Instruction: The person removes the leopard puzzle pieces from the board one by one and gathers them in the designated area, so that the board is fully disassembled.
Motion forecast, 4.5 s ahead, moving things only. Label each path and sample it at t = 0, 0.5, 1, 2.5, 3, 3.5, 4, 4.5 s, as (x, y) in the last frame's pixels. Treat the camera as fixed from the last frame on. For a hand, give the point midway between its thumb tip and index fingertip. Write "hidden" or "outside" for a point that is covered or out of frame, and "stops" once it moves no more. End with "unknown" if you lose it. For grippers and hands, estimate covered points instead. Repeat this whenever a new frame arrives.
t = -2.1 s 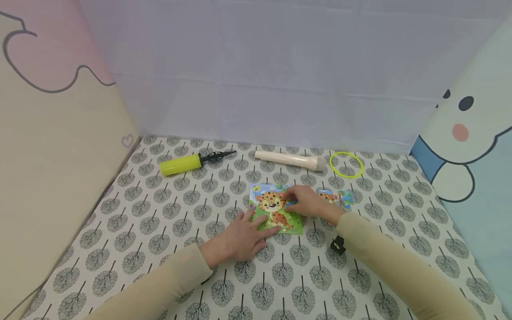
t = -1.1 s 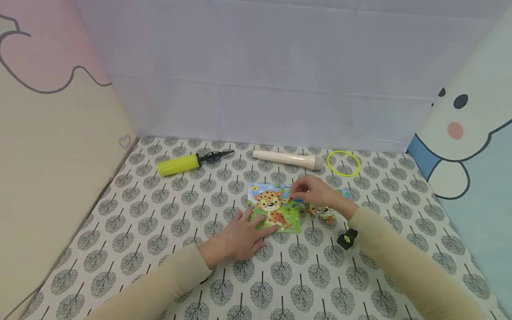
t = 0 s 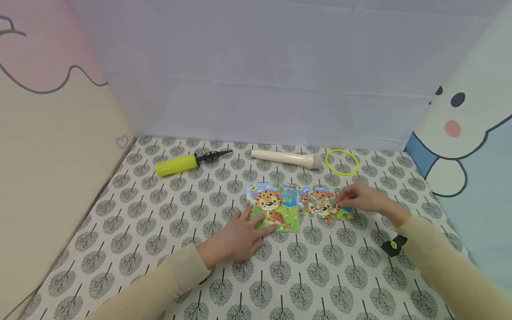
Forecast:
right hand: (336, 204) (338, 206) (338, 206) (287, 202) (271, 205) (257, 210) stops

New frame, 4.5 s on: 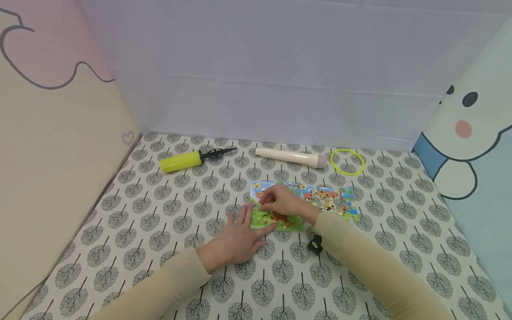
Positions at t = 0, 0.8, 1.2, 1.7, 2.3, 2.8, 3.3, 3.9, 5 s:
green grass corner puzzle piece: (262, 216) (290, 212) (304, 218) (312, 227) stops
right hand: (259, 207) (289, 200) (303, 208) (311, 216) (310, 218) (304, 214) (285, 209) (273, 215) (272, 215)

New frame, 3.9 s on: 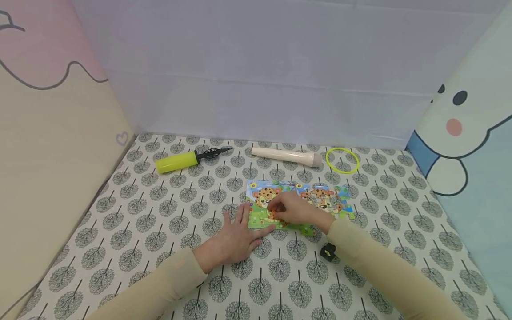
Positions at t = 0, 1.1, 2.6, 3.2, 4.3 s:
leopard body puzzle piece: (274, 217) (272, 216) (278, 213) (306, 211) (329, 227)
right hand: (269, 214) (269, 214) (277, 206) (302, 205) (325, 221)

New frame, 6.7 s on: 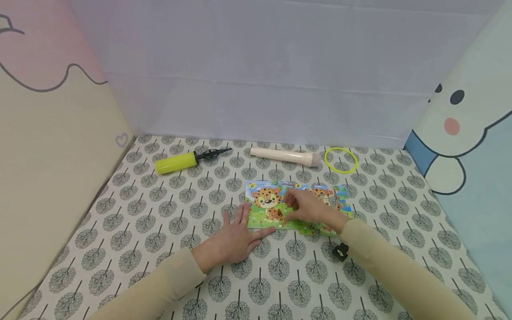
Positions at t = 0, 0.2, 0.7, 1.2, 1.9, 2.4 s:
grass and leopard tail puzzle piece: (288, 219) (287, 216) (306, 213) (333, 219) (351, 231) (352, 232)
right hand: (283, 212) (284, 209) (306, 205) (332, 210) (348, 223) (349, 224)

